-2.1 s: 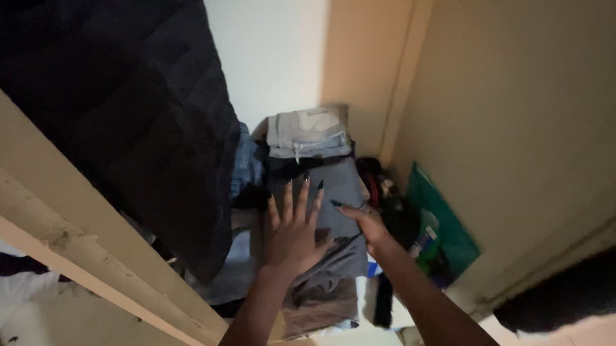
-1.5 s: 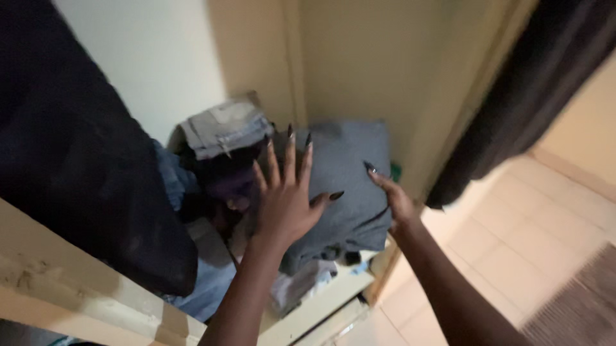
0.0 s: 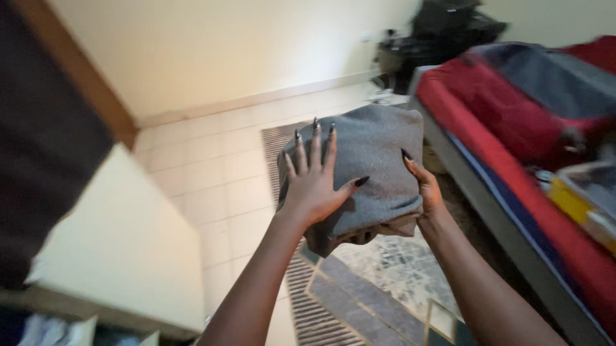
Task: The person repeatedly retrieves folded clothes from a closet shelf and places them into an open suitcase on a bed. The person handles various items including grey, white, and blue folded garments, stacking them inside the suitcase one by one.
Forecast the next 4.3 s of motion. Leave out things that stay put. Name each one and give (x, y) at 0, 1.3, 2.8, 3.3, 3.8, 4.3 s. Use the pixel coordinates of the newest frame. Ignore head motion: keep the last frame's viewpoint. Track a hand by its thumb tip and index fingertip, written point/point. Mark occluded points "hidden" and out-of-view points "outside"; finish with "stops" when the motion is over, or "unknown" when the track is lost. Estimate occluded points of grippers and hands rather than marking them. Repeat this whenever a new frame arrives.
dark grey folded garment: (354, 175) (569, 147) (548, 77) (543, 64) (532, 70) (522, 81)
left hand: (363, 181)/(333, 130) (513, 106)/(523, 131) (531, 63)/(521, 74) (527, 65)/(514, 70) (521, 74)/(507, 78) (503, 88)/(490, 86)
right hand: (409, 160)/(394, 156) outside outside (556, 74)/(580, 56) (536, 76)/(551, 63) (533, 77)/(547, 67)

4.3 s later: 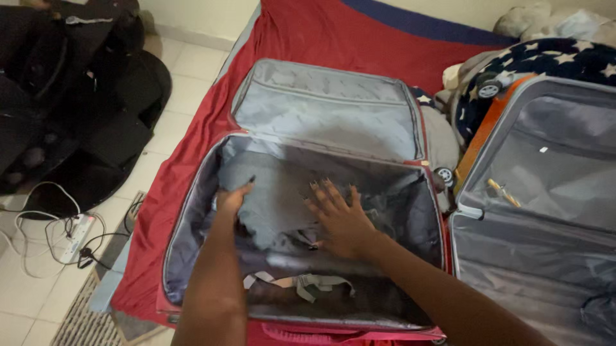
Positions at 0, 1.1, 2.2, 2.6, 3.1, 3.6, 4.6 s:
dark grey folded garment: (277, 197) (274, 200) (297, 224) (297, 224) hidden hidden hidden
left hand: (250, 187)/(228, 183) (290, 229)/(283, 178) (423, 259)/(451, 212) outside outside outside unknown
right hand: (314, 246)/(308, 200) (319, 245)/(317, 197) (434, 273)/(471, 230) outside outside unknown

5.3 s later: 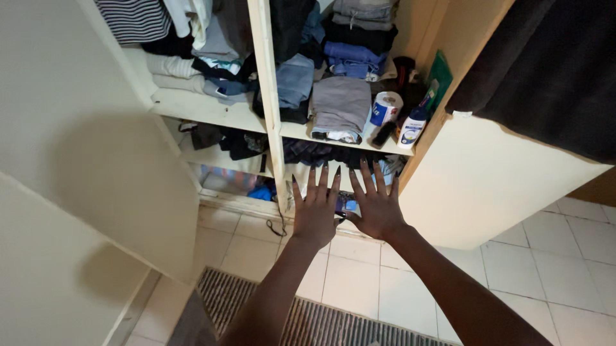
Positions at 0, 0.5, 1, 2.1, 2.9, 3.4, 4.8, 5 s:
light grey folded trousers: (341, 104) (341, 104) (341, 104) (341, 104) (297, 34) (296, 8) (403, 126) (442, 166)
left hand: (338, 219)/(337, 175) (330, 192)/(329, 149) (320, 167)/(321, 126) (332, 147)/(327, 109) (328, 144)/(330, 108) (336, 148)/(334, 108) (390, 150)/(408, 145) (417, 175)/(437, 170)
right hand: (345, 216)/(352, 172) (339, 182)/(346, 145) (328, 163)/(339, 130) (347, 155)/(352, 141) (346, 144)/(349, 157) (356, 122)/(357, 119) (453, 195)/(449, 190) (481, 235)/(481, 227)

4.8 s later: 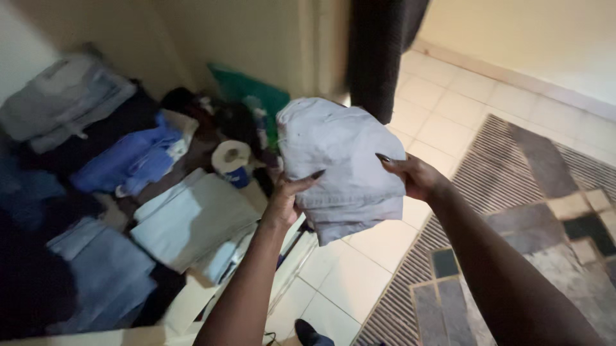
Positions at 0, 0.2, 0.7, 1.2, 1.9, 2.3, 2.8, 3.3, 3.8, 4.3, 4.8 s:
light grey folded trousers: (342, 168) (388, 164) (547, 209) outside outside outside outside outside outside outside outside
left hand: (313, 180)/(314, 158) (354, 176)/(354, 154) (508, 184)/(511, 175) outside outside outside outside outside outside outside outside
right hand: (387, 162)/(372, 158) (430, 170)/(415, 161) (603, 233)/(579, 218) outside outside outside outside outside outside outside outside

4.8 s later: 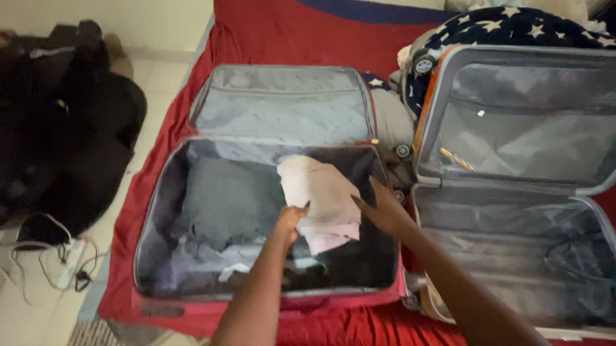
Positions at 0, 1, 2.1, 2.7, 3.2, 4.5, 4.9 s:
light grey folded trousers: (321, 200) (316, 212) (319, 213) (305, 219) (305, 219) hidden hidden
left hand: (309, 207)/(309, 203) (305, 224)/(290, 208) (310, 242)/(309, 190) (358, 247)/(351, 202) (486, 316)/(481, 309) unknown
right hand: (356, 201)/(373, 177) (346, 225)/(356, 189) (335, 245)/(349, 199) (364, 262)/(385, 217) (488, 327)/(533, 303) unknown

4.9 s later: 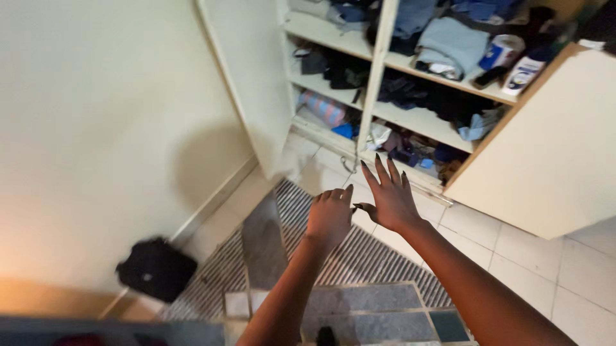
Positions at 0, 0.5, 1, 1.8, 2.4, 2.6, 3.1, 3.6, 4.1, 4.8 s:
pale blue folded jeans: (450, 44) (450, 44) (450, 44) (450, 44) (450, 44) (450, 44) (450, 44) (429, 18) (438, 5) outside
left hand: (349, 211)/(348, 186) (389, 189)/(395, 171) (402, 160)/(408, 139) (405, 132)/(415, 105) (409, 115)/(419, 90) (411, 114)/(421, 88) (419, 110)/(426, 84) (422, 110)/(428, 83) (424, 106)/(429, 81) (417, 96)/(402, 72)
right hand: (361, 207)/(365, 165) (405, 193)/(420, 157) (414, 167)/(428, 130) (406, 141)/(427, 107) (408, 127)/(425, 103) (415, 127)/(429, 105) (420, 130)/(437, 116) (426, 134)/(425, 141) (430, 126)/(428, 125) (463, 123)/(473, 114)

